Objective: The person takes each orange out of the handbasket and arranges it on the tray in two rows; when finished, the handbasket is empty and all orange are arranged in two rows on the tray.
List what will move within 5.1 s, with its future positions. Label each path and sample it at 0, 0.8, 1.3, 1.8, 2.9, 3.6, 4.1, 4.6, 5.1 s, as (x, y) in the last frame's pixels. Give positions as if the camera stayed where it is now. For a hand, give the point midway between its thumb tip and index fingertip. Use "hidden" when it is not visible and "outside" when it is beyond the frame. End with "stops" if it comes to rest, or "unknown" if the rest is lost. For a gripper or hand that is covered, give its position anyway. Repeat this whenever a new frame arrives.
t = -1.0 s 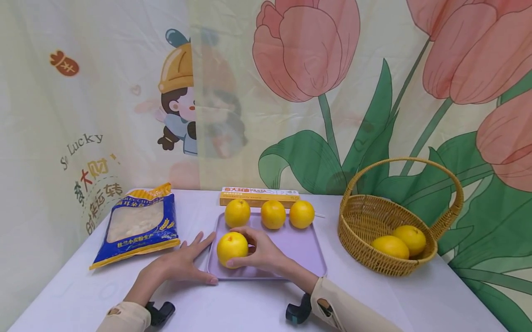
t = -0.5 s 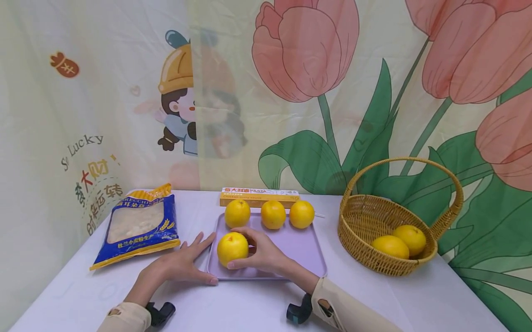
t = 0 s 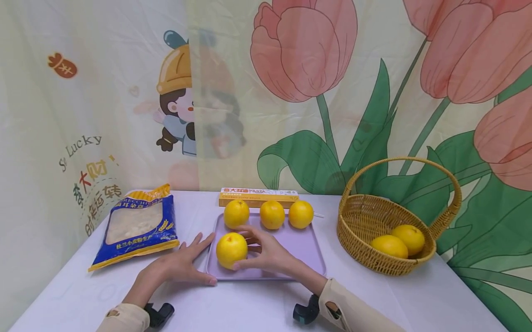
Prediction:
orange: (389, 248) (388, 247) (387, 247) hidden (361, 227) (356, 229) (357, 222) (359, 213) (338, 214)
orange: (407, 240) (407, 240) (407, 240) hidden hidden (389, 227) stops
right hand: (233, 247) (324, 237) (373, 238) unknown

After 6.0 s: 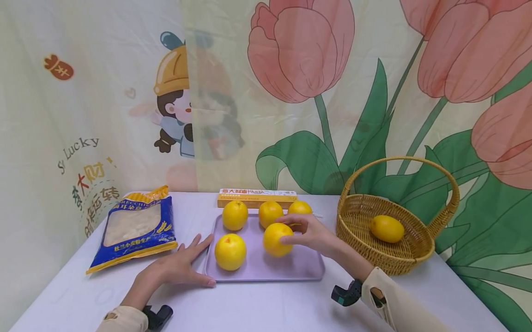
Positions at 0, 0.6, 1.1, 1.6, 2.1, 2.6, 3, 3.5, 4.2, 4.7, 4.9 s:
orange: (387, 229) (387, 229) (387, 229) (387, 229) (387, 229) (387, 229) (387, 229) (391, 229) (382, 227) (381, 226) (375, 222)
right hand: (276, 232) (271, 239) (269, 239) (290, 220) (344, 200) (374, 205) (368, 195) (383, 213) (374, 223) (373, 226) (368, 220)

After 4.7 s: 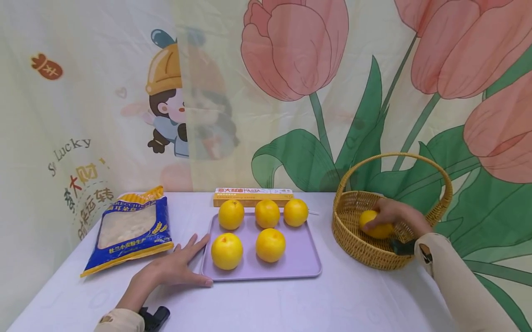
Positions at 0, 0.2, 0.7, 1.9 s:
orange: (376, 223) (370, 220) (351, 218) (308, 241)
right hand: (369, 223) (364, 217) (347, 215) (303, 238)

